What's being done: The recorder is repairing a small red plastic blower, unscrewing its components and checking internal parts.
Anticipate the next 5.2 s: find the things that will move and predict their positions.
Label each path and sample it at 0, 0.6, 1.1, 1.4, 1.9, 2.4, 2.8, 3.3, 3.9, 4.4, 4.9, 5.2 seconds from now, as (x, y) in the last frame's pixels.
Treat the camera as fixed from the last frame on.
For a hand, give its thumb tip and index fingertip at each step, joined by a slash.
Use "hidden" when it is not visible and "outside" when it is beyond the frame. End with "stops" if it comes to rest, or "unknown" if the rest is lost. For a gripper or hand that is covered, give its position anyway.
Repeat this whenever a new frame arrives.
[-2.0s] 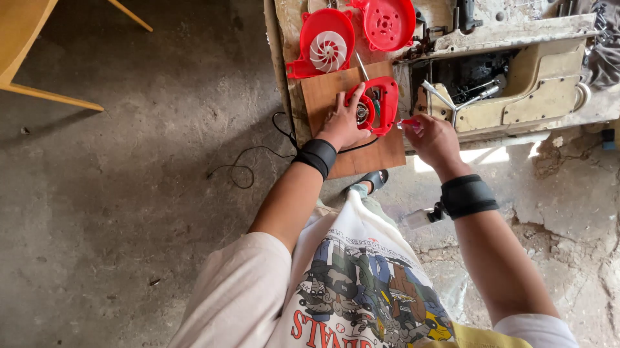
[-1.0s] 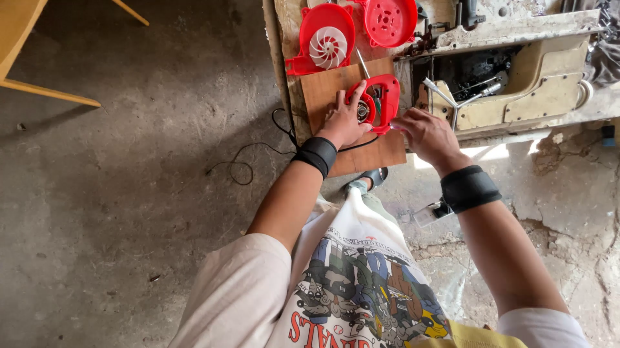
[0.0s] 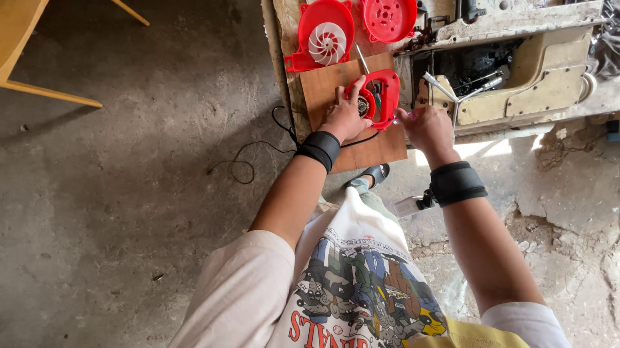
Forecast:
right hand: (395, 114)/(411, 124) (404, 119)/(410, 112) (396, 119)/(411, 123) (393, 113)/(411, 123) (401, 119)/(407, 112) (396, 115)/(411, 120) (399, 117)/(406, 113) (400, 117)/(411, 115) (394, 114)/(410, 121) (400, 115)/(410, 112) (396, 114)/(411, 115) (394, 116)/(404, 115)

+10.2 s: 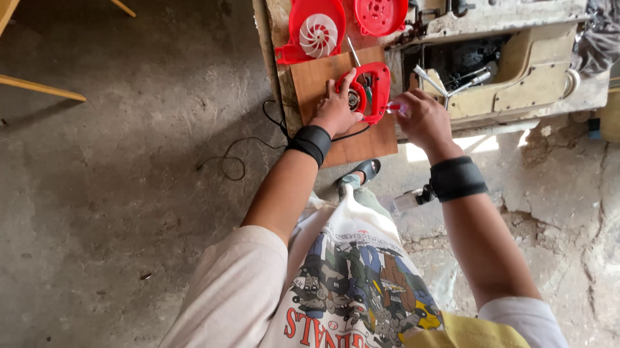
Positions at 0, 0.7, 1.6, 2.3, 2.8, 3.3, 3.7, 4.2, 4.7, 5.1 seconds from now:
red blower motor housing with handle: (366, 92) (368, 94) (365, 94) (364, 97) (363, 105) (362, 111) stops
pink-handled screwdriver: (397, 108) (400, 114) (398, 112) (402, 74) (406, 113) (407, 99) (406, 104) stops
left hand: (362, 119)/(352, 69) (362, 119)/(353, 69) (361, 120)/(352, 70) (357, 125)/(351, 74) (351, 127)/(353, 79) (358, 118)/(347, 82) stops
right hand: (397, 116)/(398, 108) (392, 113)/(405, 117) (392, 112)/(404, 112) (394, 73)/(404, 71) (399, 114)/(408, 109) (401, 98)/(411, 97) (397, 101)/(409, 102) (396, 95)/(410, 109) stops

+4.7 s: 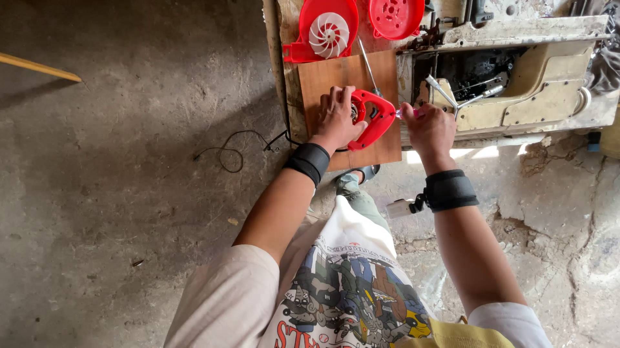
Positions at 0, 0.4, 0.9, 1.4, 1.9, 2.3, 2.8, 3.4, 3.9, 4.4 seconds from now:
right hand: (402, 105)/(414, 117) (399, 106)/(414, 120) (398, 106)/(412, 124) (394, 117)/(404, 116) (407, 113)/(418, 112) (400, 113)/(413, 119) (400, 107)/(413, 123) (391, 114)/(405, 112) (403, 116)/(411, 111) (398, 111)/(412, 117)

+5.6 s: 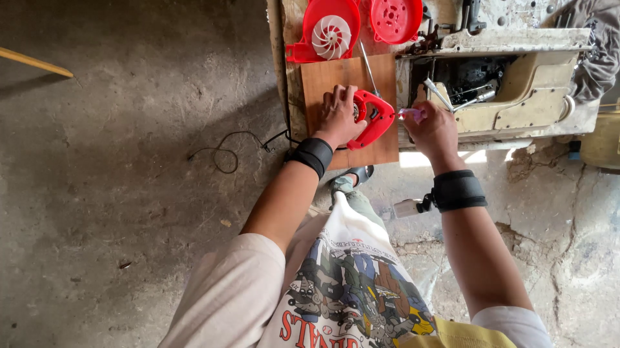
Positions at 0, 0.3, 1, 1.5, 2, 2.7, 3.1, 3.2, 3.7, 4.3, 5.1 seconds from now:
right hand: (405, 115)/(412, 111) (404, 114)/(412, 118) (405, 118)/(403, 111) (400, 113)/(410, 115) (406, 103)/(411, 124) (403, 100)/(410, 126) (397, 104)/(405, 126) (398, 107)/(407, 122) (406, 114)/(416, 112) (401, 107)/(412, 124) (402, 115)/(412, 114)

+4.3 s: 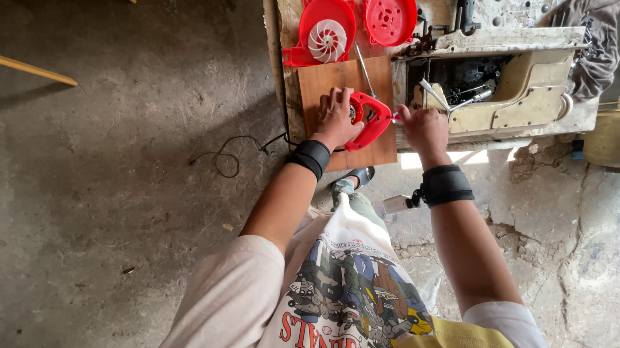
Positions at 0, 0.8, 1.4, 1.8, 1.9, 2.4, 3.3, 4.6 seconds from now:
right hand: (398, 109)/(409, 126) (399, 117)/(409, 115) (397, 117)/(403, 110) (399, 115)/(410, 116) (397, 115)/(409, 116) (396, 116)/(404, 115) (401, 110)/(413, 126) (396, 114)/(407, 116)

